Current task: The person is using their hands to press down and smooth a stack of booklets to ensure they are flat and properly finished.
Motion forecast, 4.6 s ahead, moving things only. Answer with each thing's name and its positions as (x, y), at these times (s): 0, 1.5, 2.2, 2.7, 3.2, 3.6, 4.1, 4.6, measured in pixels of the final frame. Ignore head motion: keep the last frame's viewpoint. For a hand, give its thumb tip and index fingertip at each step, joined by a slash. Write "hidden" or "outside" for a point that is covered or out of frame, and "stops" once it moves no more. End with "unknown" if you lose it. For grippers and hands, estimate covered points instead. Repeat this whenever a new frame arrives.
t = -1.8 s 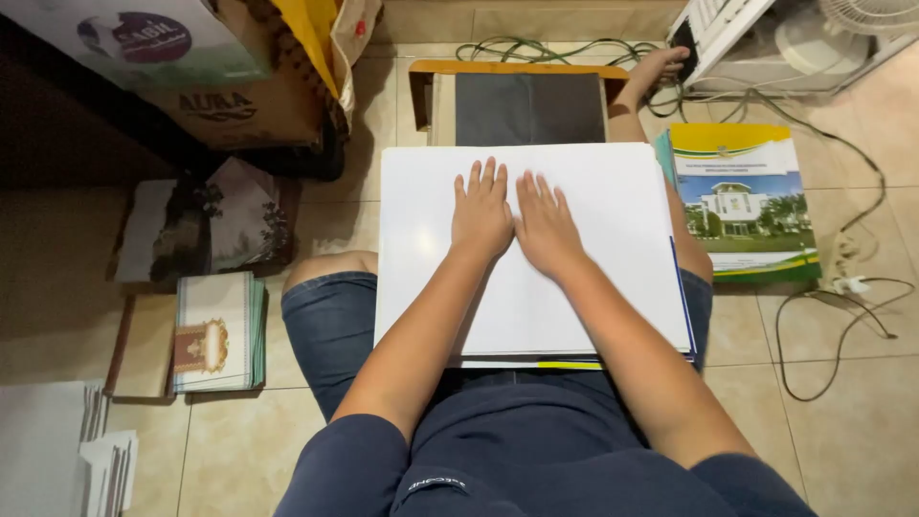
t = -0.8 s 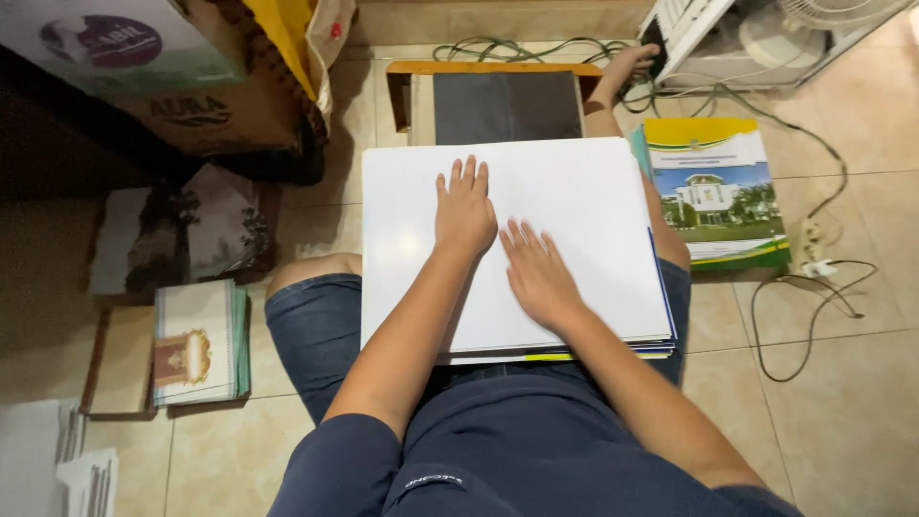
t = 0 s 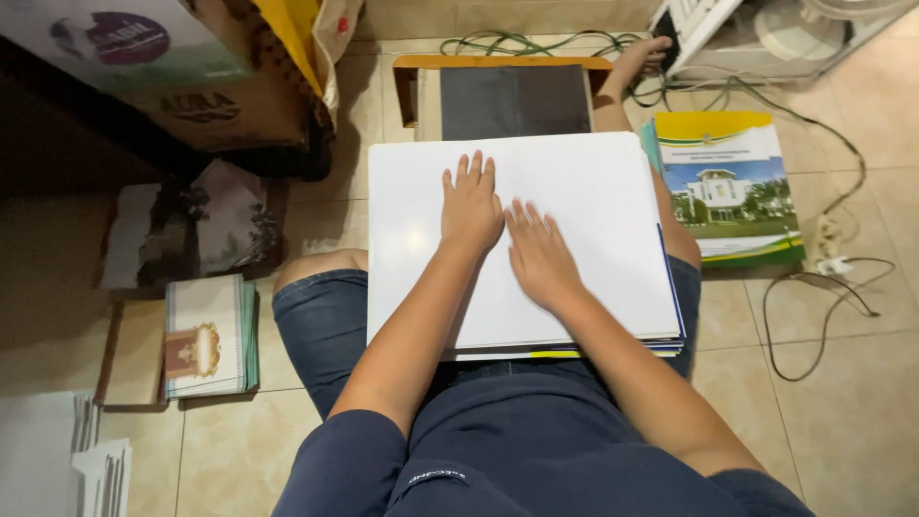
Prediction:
left hand: (485, 195)/(488, 163) (515, 196)/(506, 166) (527, 167)/(518, 139) (506, 210)/(505, 182) (501, 205)/(501, 177) (496, 209)/(503, 177) (500, 206)/(501, 178) (508, 210)/(497, 176)
right hand: (513, 245)/(508, 212) (544, 198)/(557, 169) (546, 202)/(561, 173) (534, 218)/(545, 183) (511, 257)/(511, 222) (512, 269)/(511, 234) (507, 202)/(511, 169) (557, 191)/(551, 168)

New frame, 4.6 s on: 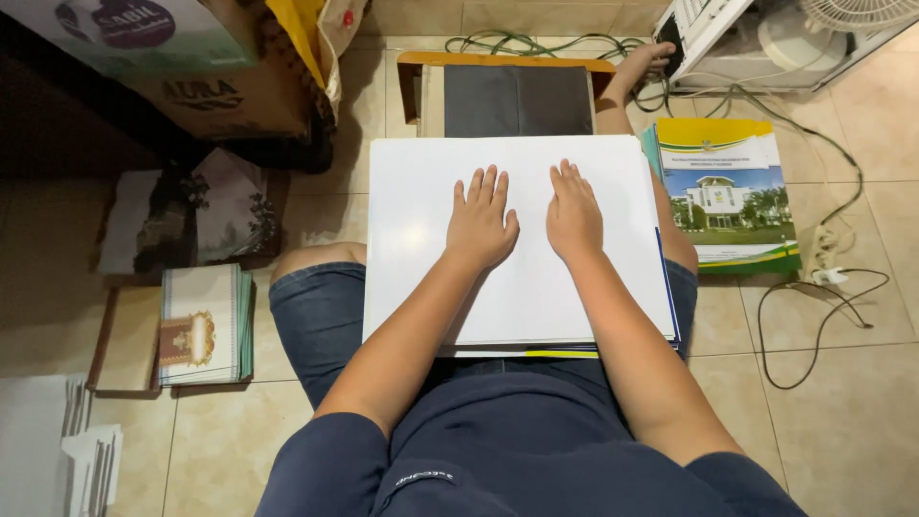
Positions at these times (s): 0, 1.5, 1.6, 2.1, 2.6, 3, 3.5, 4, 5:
left hand: (510, 212)/(500, 177) (506, 196)/(508, 167) (503, 197)/(508, 167) (497, 197)/(505, 166) (499, 194)/(503, 166) (501, 192)/(502, 165) (502, 189)/(501, 165) (501, 188)/(498, 164) (510, 179)/(512, 152)
right hand: (560, 195)/(554, 171) (552, 201)/(555, 178) (542, 213)/(546, 185) (507, 244)/(510, 209) (508, 282)/(510, 242) (509, 206)/(508, 177) (515, 227)/(515, 195) (508, 190)/(506, 161) (539, 207)/(556, 177)

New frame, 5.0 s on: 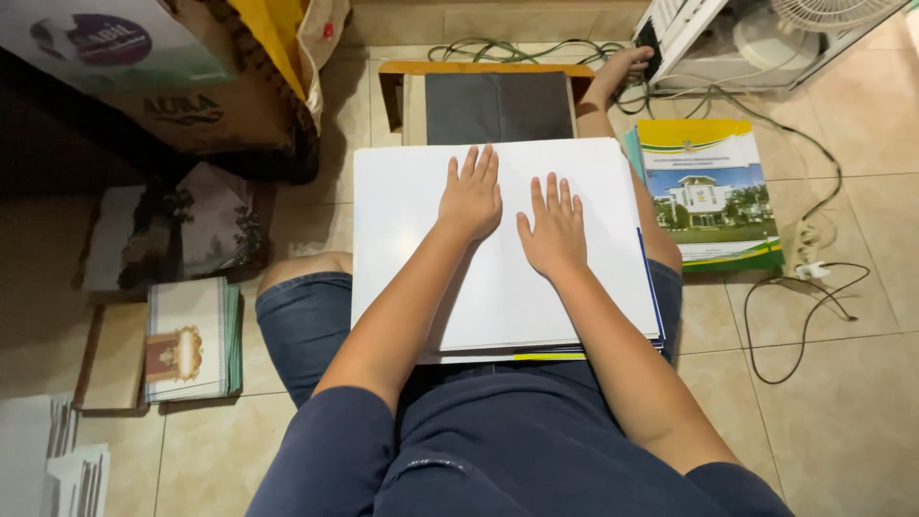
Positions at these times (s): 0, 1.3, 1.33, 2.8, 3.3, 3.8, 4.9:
left hand: (492, 185)/(493, 158) (481, 202)/(484, 177) (482, 201)/(484, 177) (492, 191)/(481, 173) stops
right hand: (521, 213)/(537, 183) (490, 240)/(495, 206) (490, 245)/(495, 211) (485, 198)/(486, 158) (488, 213)/(489, 177) (487, 213)/(493, 181) (492, 195)/(488, 159)

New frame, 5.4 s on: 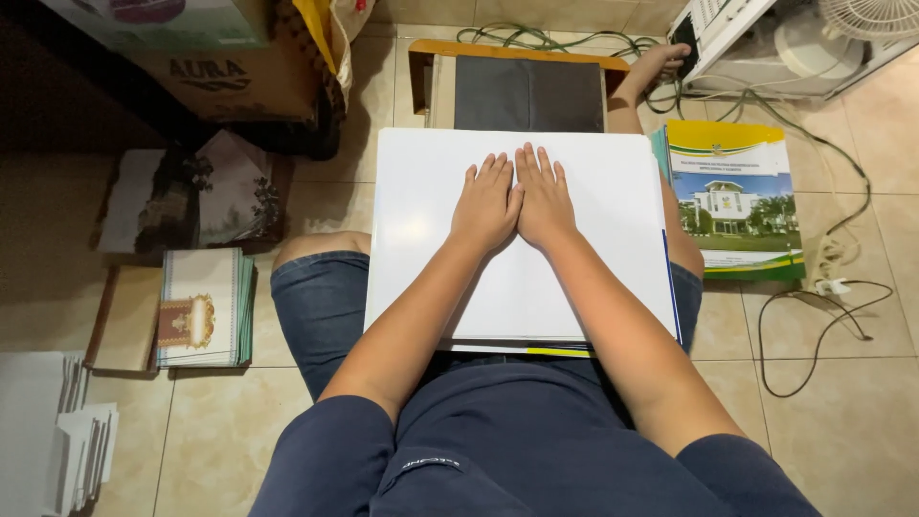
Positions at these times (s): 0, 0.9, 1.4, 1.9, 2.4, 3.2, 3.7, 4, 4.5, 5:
yellow and green folder with building photo: (734, 198) (734, 198) (734, 198) (734, 198) (734, 198) (734, 198) (734, 198) (734, 198) (752, 200) (709, 199)
left hand: (523, 185)/(510, 166) (524, 199)/(525, 169) (514, 177)/(515, 148) (512, 207)/(515, 179) (515, 184)/(520, 158) (519, 199)/(518, 168) (526, 226)/(530, 195) stops
right hand: (520, 193)/(519, 155) (525, 286)/(525, 249) (524, 285)/(524, 247) (526, 235)/(527, 202) (533, 268)/(534, 235) (536, 276)/(548, 243) (682, 231)/(682, 221) (697, 255)/(705, 250) (708, 248)/(709, 251) (632, 277)/(628, 277)

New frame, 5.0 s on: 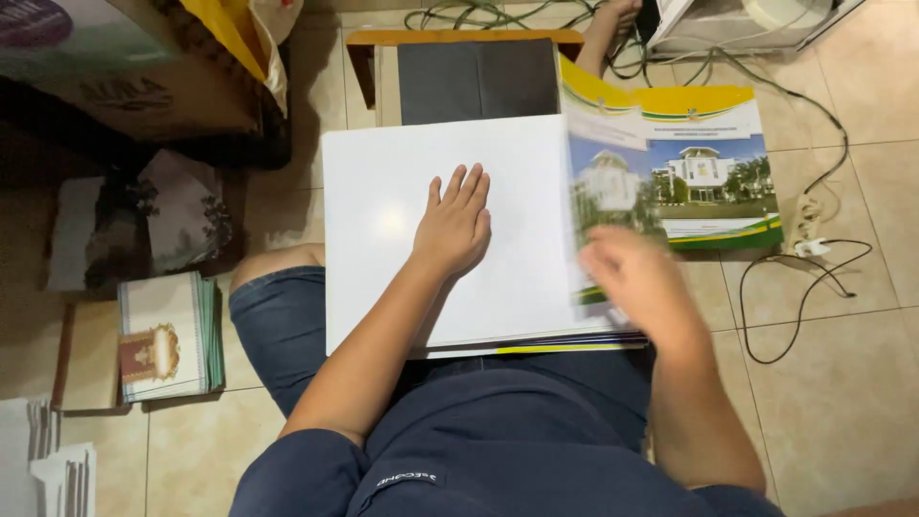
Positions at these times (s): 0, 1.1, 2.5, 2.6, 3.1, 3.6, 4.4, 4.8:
yellow and green folder with building photo: (610, 194) (527, 235) (502, 245) (499, 246) (482, 244) (477, 230) (434, 231) (436, 240)
left hand: (484, 212)/(485, 178) (499, 211)/(479, 173) (503, 216)/(488, 173) (504, 215)/(488, 173) (504, 212)/(488, 172) (437, 158)/(444, 148) (455, 176)/(451, 147) (449, 182)/(454, 150)
right hand: (590, 257)/(588, 256) (640, 258)/(640, 229) (633, 230)/(642, 238) (630, 233)/(638, 241) (637, 191)/(604, 178) (512, 243)/(497, 205) (474, 244)/(472, 206) (468, 199)/(472, 161)

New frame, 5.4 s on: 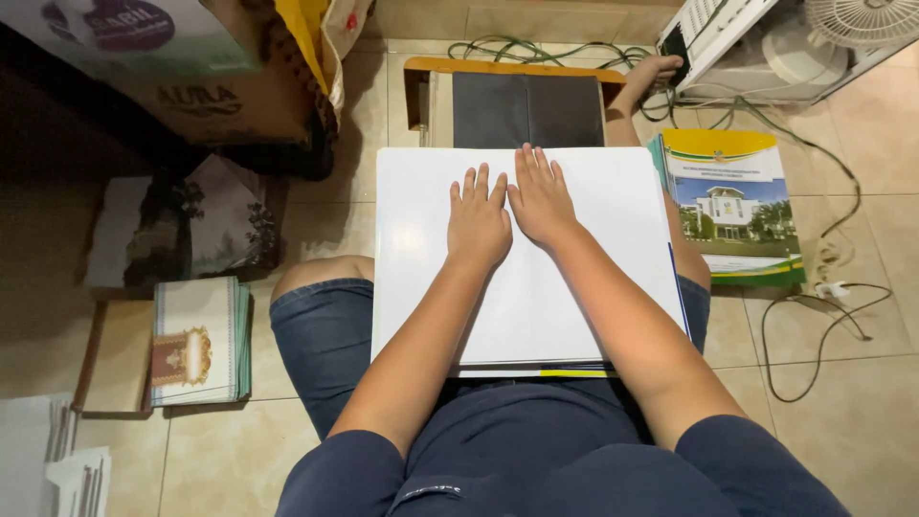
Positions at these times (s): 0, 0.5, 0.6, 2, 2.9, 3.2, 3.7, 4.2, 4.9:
left hand: (499, 208)/(502, 178) (504, 212)/(503, 184) (504, 212)/(502, 183) (495, 207)/(491, 177) (493, 210)/(493, 178) (495, 208)/(488, 178) (505, 212)/(488, 180) (527, 189)/(514, 156) (521, 198)/(516, 167)
right hand: (512, 186)/(521, 154) (516, 301)/(520, 259) (514, 262)/(517, 223) (520, 297)/(522, 254) (518, 300)/(524, 259) (504, 202)/(513, 168) (549, 223)/(548, 197) stops

